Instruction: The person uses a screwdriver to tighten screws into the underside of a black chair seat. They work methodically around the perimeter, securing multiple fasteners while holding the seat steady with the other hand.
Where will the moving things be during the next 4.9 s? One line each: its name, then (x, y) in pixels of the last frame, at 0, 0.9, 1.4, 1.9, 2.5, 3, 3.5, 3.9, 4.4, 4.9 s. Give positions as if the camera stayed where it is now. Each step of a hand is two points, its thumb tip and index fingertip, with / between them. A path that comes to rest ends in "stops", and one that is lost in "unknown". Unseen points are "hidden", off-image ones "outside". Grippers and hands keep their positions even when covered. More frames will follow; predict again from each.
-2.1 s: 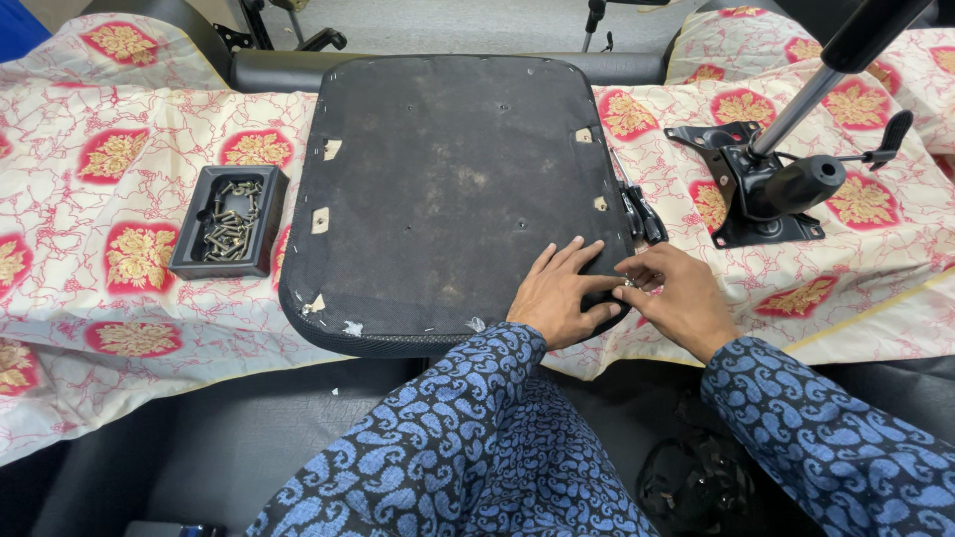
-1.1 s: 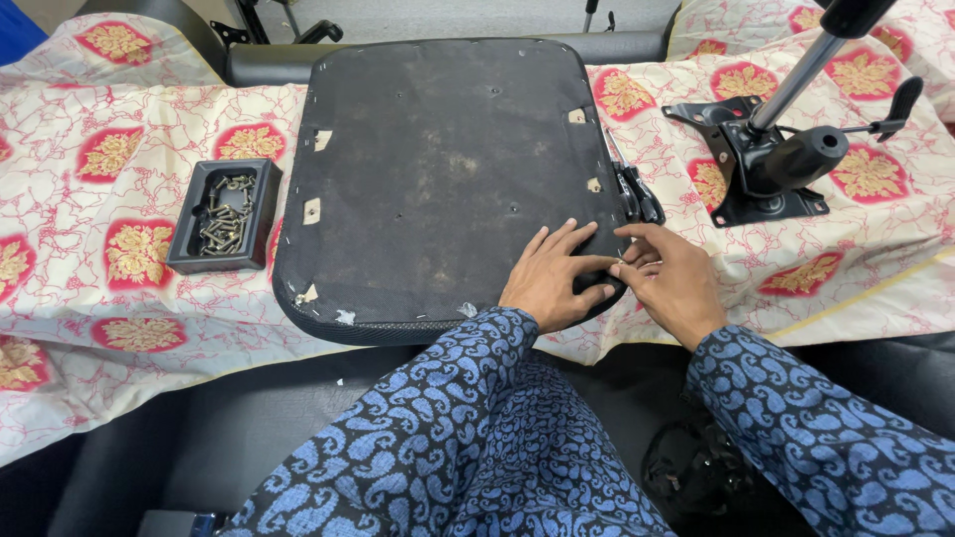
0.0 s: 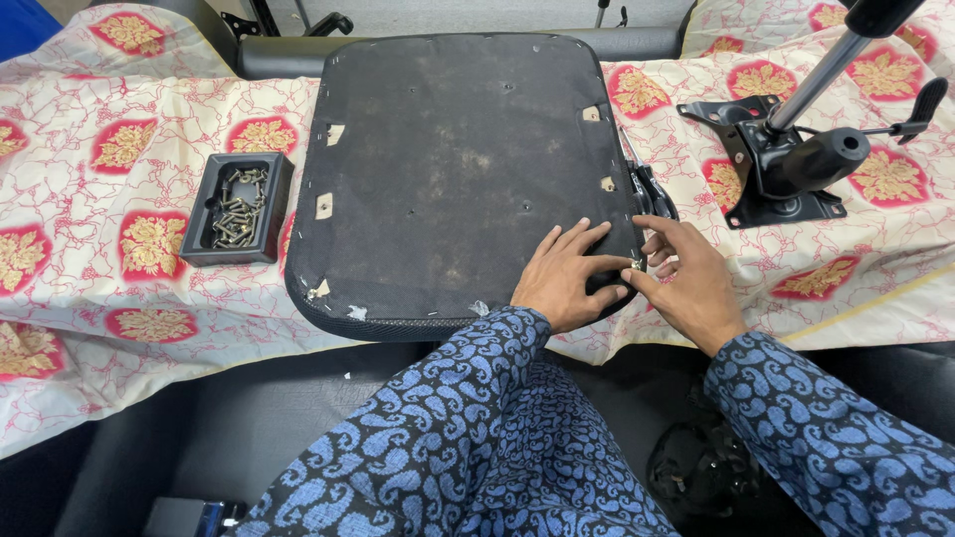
left hand: (624, 295)/(628, 265) (625, 296)/(626, 265) (625, 296)/(628, 266) (624, 295)/(627, 265) (623, 296)/(623, 259) (624, 295)/(616, 243) stops
right hand: (632, 273)/(638, 219) (632, 271)/(628, 228) (633, 269)/(627, 229) (633, 273)/(626, 231) (632, 271)/(631, 243) (630, 269)/(630, 241) (629, 271)/(624, 241) (626, 269)/(628, 244) (630, 273)/(635, 263) (632, 275)/(628, 265)

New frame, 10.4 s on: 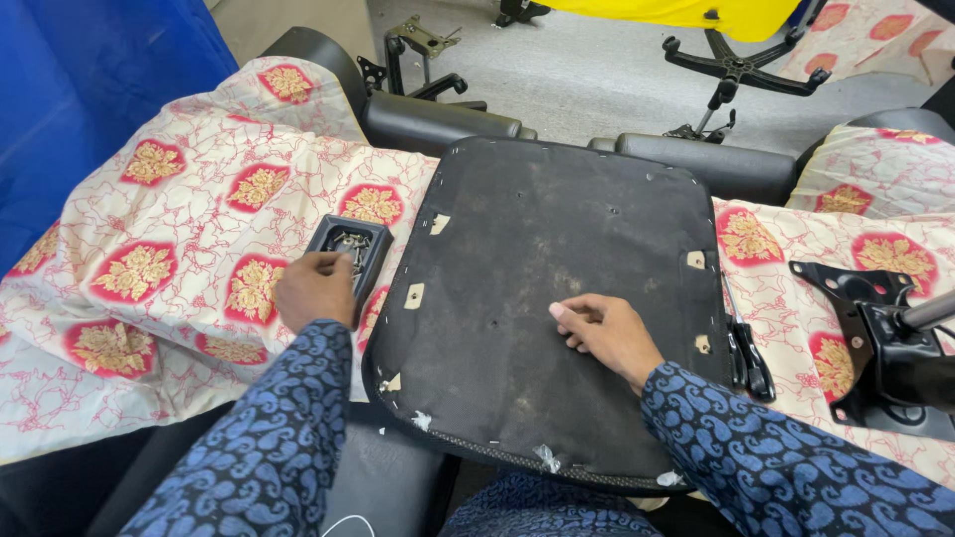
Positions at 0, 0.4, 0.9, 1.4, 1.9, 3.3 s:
left hand: (350, 257)/(341, 258) (347, 254)/(340, 250) (506, 300)/(485, 316) (505, 304)/(480, 325) (504, 309)/(483, 326) (511, 306)/(491, 325)
right hand: (555, 308)/(558, 311) (593, 302)/(591, 310) (638, 304)/(638, 333) (626, 327)/(642, 359) (606, 331)/(631, 306) (740, 351)/(757, 352)

